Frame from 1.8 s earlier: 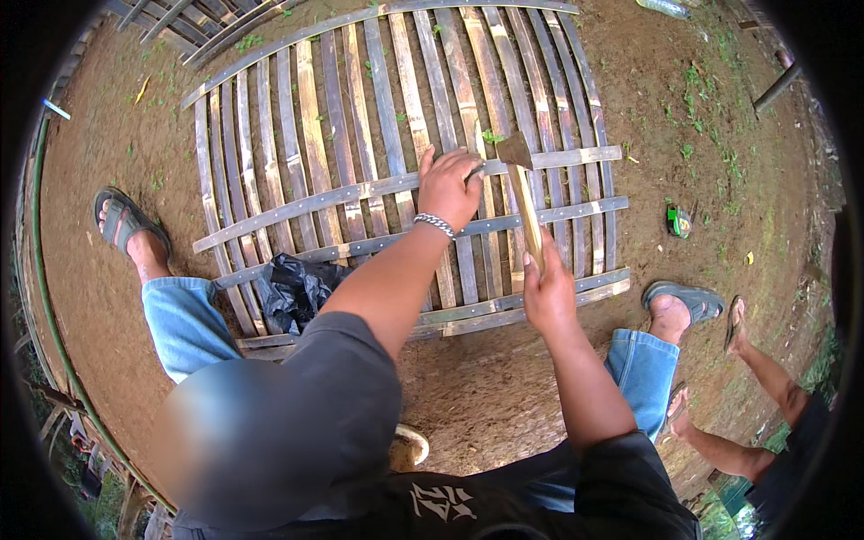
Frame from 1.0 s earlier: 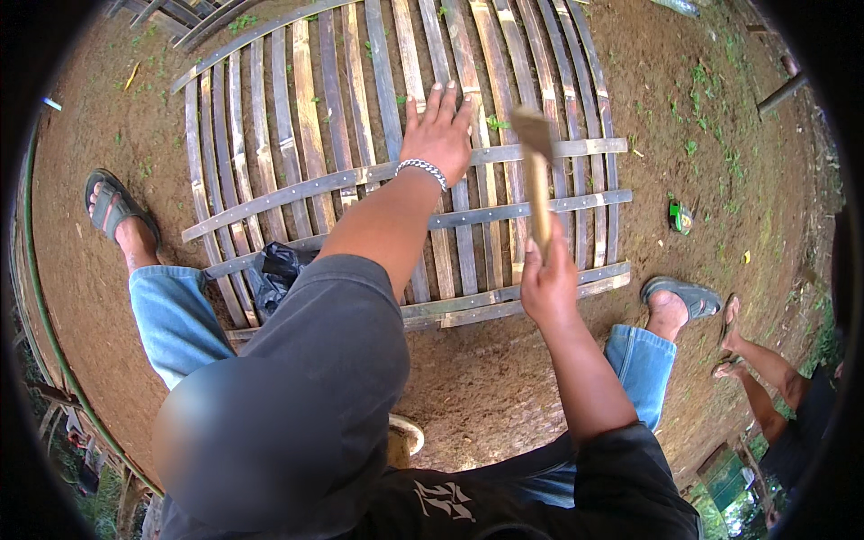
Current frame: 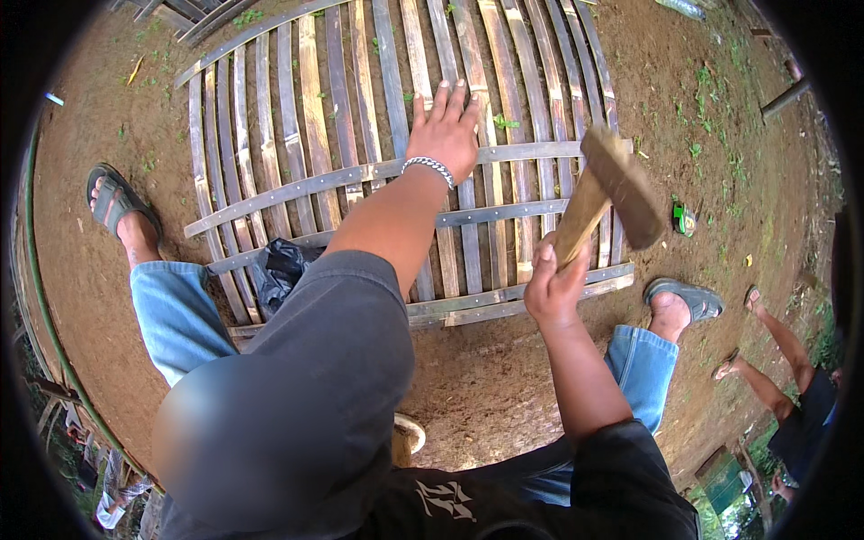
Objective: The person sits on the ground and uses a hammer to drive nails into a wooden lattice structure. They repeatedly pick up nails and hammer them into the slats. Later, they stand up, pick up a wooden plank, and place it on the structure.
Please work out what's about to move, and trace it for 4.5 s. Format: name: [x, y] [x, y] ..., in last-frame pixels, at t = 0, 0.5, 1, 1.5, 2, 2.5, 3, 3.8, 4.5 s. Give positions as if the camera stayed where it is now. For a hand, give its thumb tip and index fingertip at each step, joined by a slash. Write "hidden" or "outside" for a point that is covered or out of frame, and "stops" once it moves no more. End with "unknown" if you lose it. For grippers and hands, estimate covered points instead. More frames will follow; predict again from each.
wooden-handled hatchet: [594, 202] [522, 185] [574, 316] [473, 387] [471, 404] [459, 401] [470, 398] [459, 411] [425, 457]
left hand: [468, 129]/[472, 97] [467, 130]/[474, 98] [441, 298]/[443, 284] [312, 273]/[317, 257] [309, 262]/[308, 257] [319, 276]/[317, 269] [312, 220]/[309, 214] [385, 399]/[404, 389] [401, 441]/[409, 427]
right hand: [534, 247]/[558, 213] [531, 249]/[541, 217] [553, 378]/[565, 349] [453, 427]/[457, 413] [453, 441]/[468, 412] [446, 439]/[457, 413] [451, 435]/[465, 405] [420, 450]/[446, 422] [402, 483]/[415, 462]

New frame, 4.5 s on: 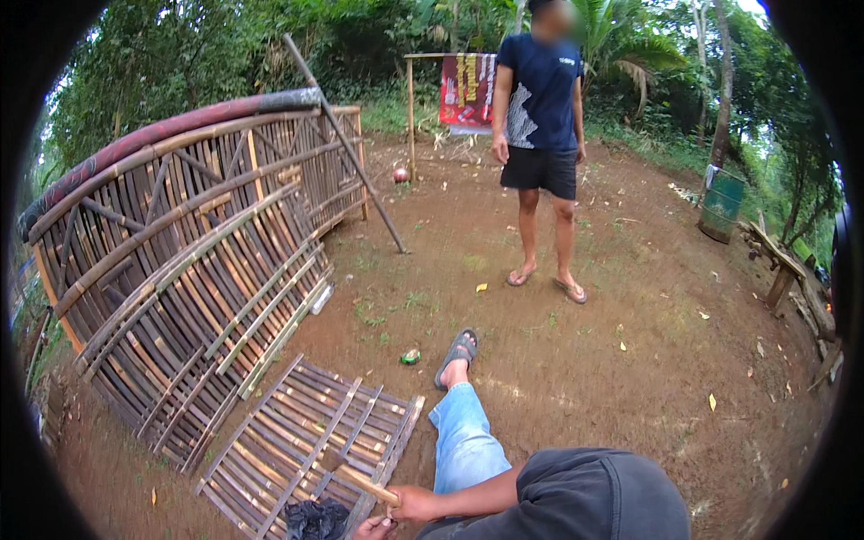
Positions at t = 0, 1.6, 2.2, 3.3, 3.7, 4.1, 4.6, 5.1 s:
wooden-handled hatchet: [360, 481] [409, 391] [408, 407] [340, 403] [359, 415] [362, 429] [357, 432] [355, 435]
small metal nail: hidden hidden [350, 493] [339, 433] stops
left hand: [388, 513]/[388, 508] [340, 528]/[338, 529] [348, 492]/[345, 491] [335, 435]/[334, 435] [340, 439]/[339, 439] stops
right hand: [389, 513]/[381, 500] [421, 407]/[426, 399] [419, 427]/[422, 420] [339, 417]/[340, 418] [362, 433]/[364, 433] [379, 445]/[377, 438] [377, 444]/[370, 432] [377, 444]/[369, 432]

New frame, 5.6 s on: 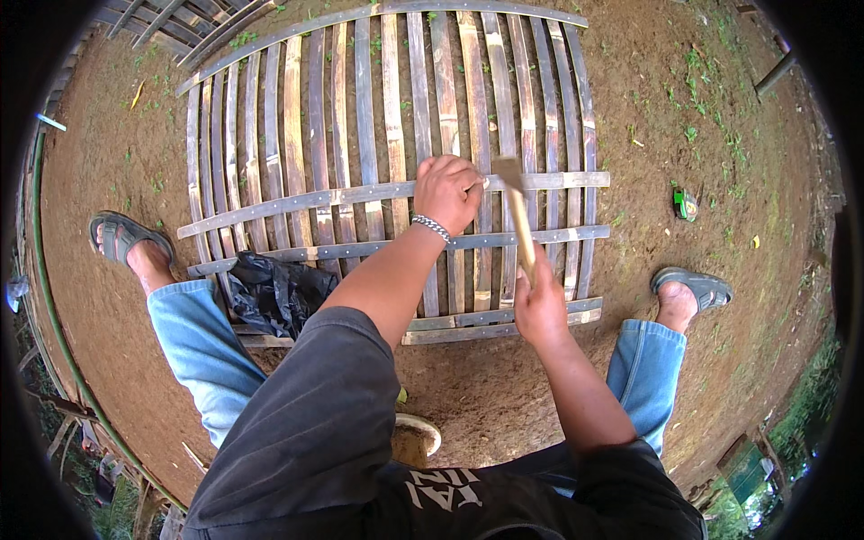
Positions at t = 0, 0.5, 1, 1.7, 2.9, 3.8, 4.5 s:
wooden-handled hatchet: [518, 213] [533, 218] [537, 212] [556, 230] [602, 287] [520, 387] [525, 385]
left hand: [478, 184]/[476, 185] [460, 161]/[460, 143] [460, 151]/[460, 116] [461, 153]/[462, 120] [433, 270]/[430, 244] [288, 299]/[288, 289] [331, 436]/[331, 418]
right hand: [522, 273]/[534, 239] [532, 277]/[546, 245] [526, 271]/[542, 235] [528, 275]/[541, 241] [576, 355]/[589, 325] [495, 435]/[506, 412] [474, 443]/[496, 407]

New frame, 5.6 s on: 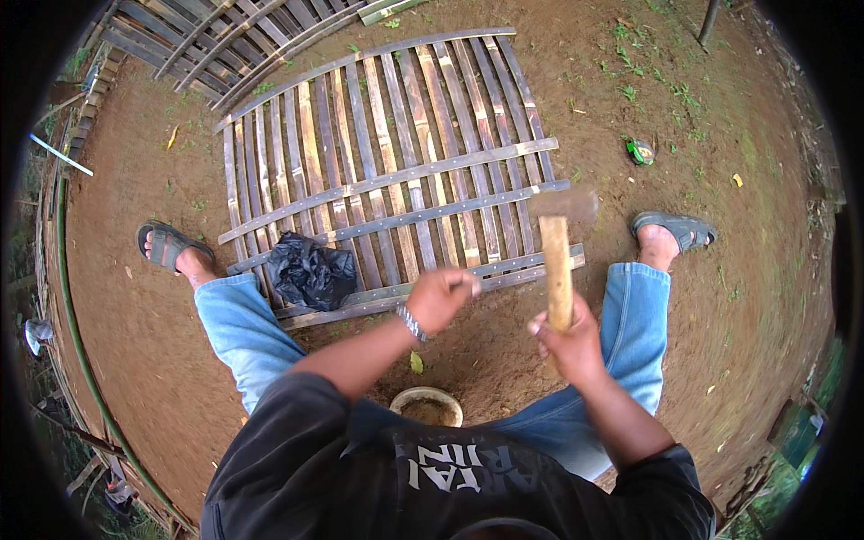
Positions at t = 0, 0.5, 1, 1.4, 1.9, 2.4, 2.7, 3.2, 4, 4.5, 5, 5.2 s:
wooden-handled hatchet: [556, 252] [540, 163] [512, 182] [500, 177] [500, 173] [512, 175] [515, 176] [518, 175] [552, 169] [503, 190] [518, 170] [507, 194]
small metal nail: [477, 286] [480, 160] [480, 160] [479, 161] [479, 161] [479, 161] [479, 161] hidden hidden hidden hidden hidden
left hand: [475, 285]/[479, 287] [478, 162]/[474, 161] [477, 163]/[475, 162] [476, 165]/[477, 164] [476, 166]/[477, 165] [476, 166]/[478, 165] [476, 165]/[477, 165] [451, 144]/[448, 127] [452, 140]/[447, 118] stops
right hand: [533, 327]/[547, 294] [513, 211]/[526, 193] [514, 233]/[522, 211] [515, 227]/[520, 199] [516, 225]/[522, 196] [518, 224]/[523, 196] [520, 225]/[525, 198] [527, 227]/[533, 196] [527, 225]/[536, 195] [517, 227]/[530, 201] [518, 224]/[527, 197] [518, 236]/[524, 210]

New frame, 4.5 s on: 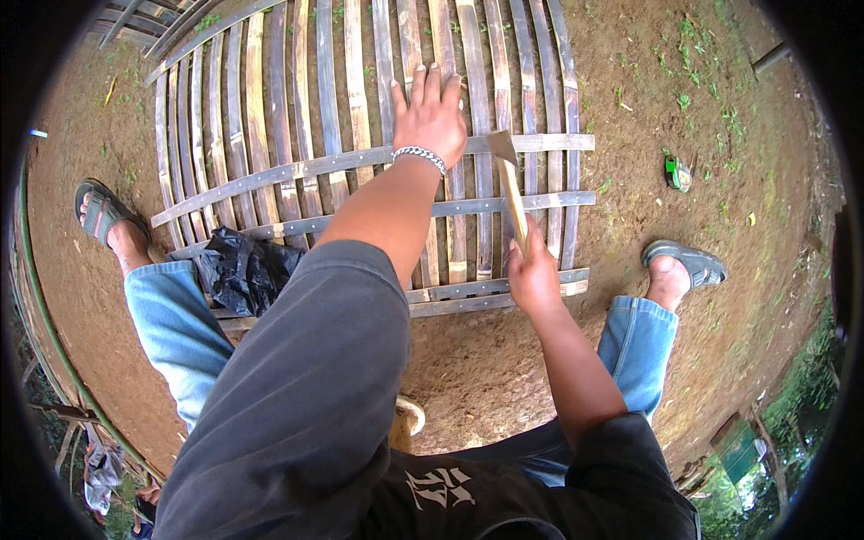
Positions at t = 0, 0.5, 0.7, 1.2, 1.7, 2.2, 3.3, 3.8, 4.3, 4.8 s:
wooden-handled hatchet: [510, 189] [538, 169] [512, 190] [589, 236] [533, 345] [513, 356] [598, 175] [538, 173] [548, 160] [538, 171]
left hand: [452, 107]/[450, 75] [451, 105]/[449, 73] [452, 107]/[449, 75] [369, 257]/[367, 242] [267, 275]/[265, 258] [265, 280]/[262, 262] [499, 138]/[494, 134] [500, 140]/[498, 137] stops
right hand: [520, 241]/[542, 211] [523, 241]/[541, 208] [517, 248]/[530, 215] [562, 297]/[575, 273] [503, 393]/[515, 371] [482, 407]/[501, 373] [555, 217]/[569, 201] [533, 237]/[551, 208] [546, 232]/[562, 198] [547, 237]/[559, 202]

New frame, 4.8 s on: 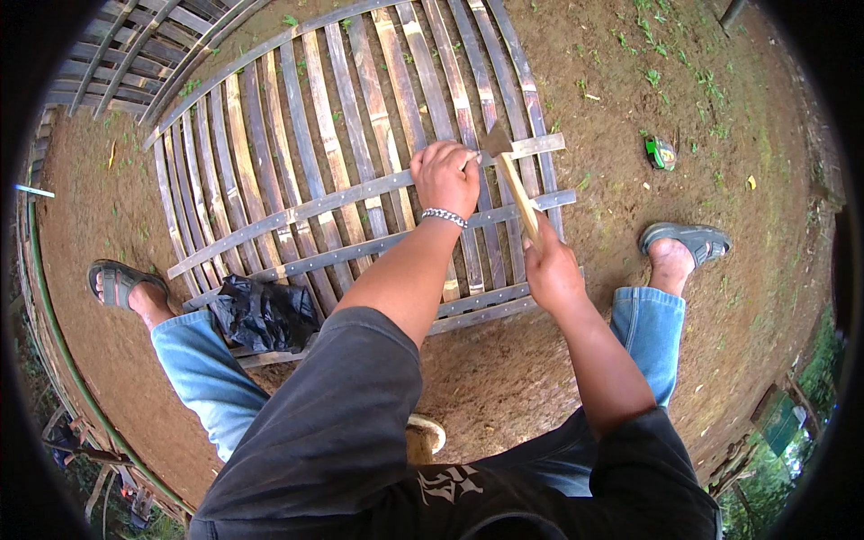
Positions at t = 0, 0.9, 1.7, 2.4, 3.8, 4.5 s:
wooden-handled hatchet: [513, 182] [512, 179] [515, 178] [525, 180] [574, 262] [499, 355]
left hand: [474, 160]/[473, 159] [473, 160]/[474, 158] [439, 131]/[427, 98] unknown
right hand: [532, 246]/[539, 209] [532, 246]/[539, 208] [531, 247]/[542, 208] [532, 242]/[548, 206] [550, 312]/[555, 293] [484, 411]/[494, 381]

